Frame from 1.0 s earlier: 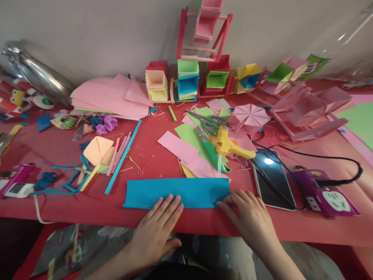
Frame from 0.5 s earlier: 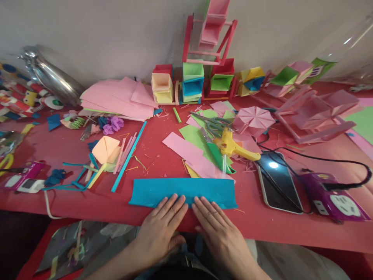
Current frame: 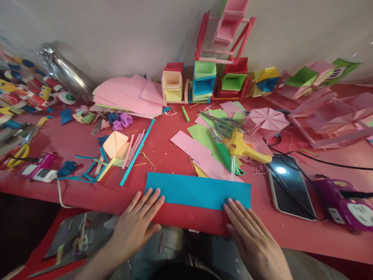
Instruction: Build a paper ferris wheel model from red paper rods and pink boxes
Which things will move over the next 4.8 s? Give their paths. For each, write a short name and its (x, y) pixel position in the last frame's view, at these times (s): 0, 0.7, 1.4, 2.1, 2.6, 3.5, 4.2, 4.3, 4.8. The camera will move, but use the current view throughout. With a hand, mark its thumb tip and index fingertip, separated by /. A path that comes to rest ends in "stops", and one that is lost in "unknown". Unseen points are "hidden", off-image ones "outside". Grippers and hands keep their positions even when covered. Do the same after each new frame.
wide blue paper strip: (198, 191) (196, 193) (197, 192) (194, 191) (196, 196) (192, 196) stops
left hand: (161, 226)/(164, 198) (162, 202)/(162, 205) (172, 205)/(176, 200) (183, 238)/(183, 202) (169, 206)/(171, 200) (168, 198)/(167, 202) (172, 220)/(179, 204) (163, 217)/(171, 204) (158, 207)/(163, 200)
right hand: (230, 228)/(224, 206) (227, 210)/(221, 210) (216, 209)/(204, 203) (195, 221)/(194, 203) (228, 215)/(221, 208) (215, 201)/(221, 208) (210, 221)/(204, 207) (227, 224)/(221, 208) (218, 212)/(211, 209)

